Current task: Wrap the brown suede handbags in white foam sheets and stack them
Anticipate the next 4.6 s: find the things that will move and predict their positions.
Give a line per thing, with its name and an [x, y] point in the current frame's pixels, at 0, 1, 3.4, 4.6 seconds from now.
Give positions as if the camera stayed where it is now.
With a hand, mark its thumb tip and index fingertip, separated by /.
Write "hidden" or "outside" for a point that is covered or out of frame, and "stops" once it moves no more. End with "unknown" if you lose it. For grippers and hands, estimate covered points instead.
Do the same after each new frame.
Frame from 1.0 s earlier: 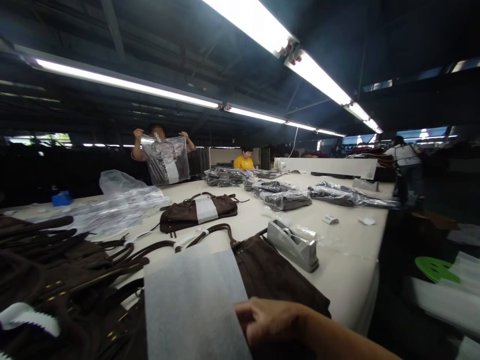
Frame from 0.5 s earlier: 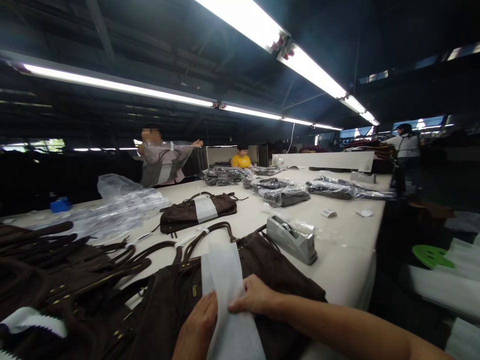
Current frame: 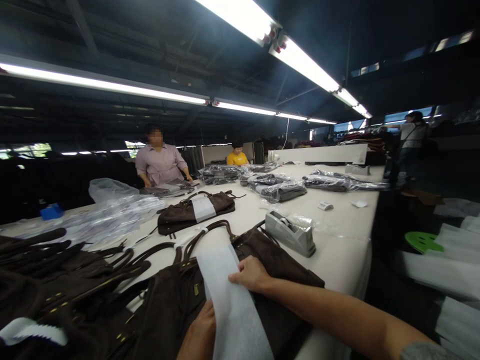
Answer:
left hand: [223, 324]/[236, 325] [218, 290]/[214, 293] [221, 292]/[216, 301] [211, 288]/[206, 290]
right hand: [232, 279]/[242, 281] [246, 305]/[239, 288] [243, 310]/[233, 307] [254, 310]/[261, 316]

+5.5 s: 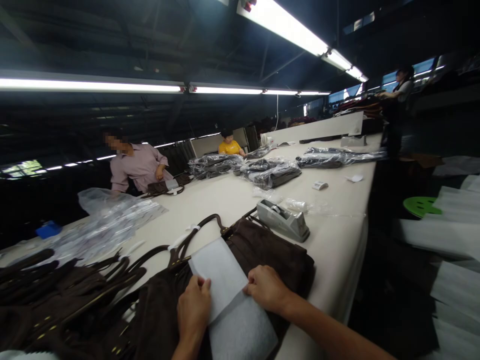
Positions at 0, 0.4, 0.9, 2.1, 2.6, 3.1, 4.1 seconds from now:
white foam sheet: [229, 298] [230, 300] [231, 300] hidden hidden [228, 285] [232, 307]
clear tape strip: hidden hidden hidden hidden [293, 207] [305, 234] [239, 297]
left hand: [205, 280]/[206, 288] [210, 277]/[208, 277] [207, 287]/[227, 266] unknown
right hand: [246, 290]/[248, 292] [246, 291]/[249, 292] [248, 285]/[247, 287] [288, 210]/[293, 214] [300, 211]/[302, 215] [304, 234]/[305, 242] [238, 300]/[242, 286]

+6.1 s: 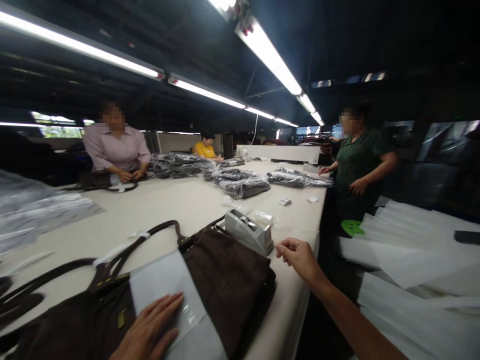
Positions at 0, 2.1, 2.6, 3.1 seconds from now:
white foam sheet: [176, 310] hidden hidden [180, 328]
clear tape strip: hidden hidden [265, 221] [243, 264]
right hand: [273, 247]/[275, 255] [254, 222]/[260, 227] [269, 226]/[272, 231] [247, 264]/[247, 271]

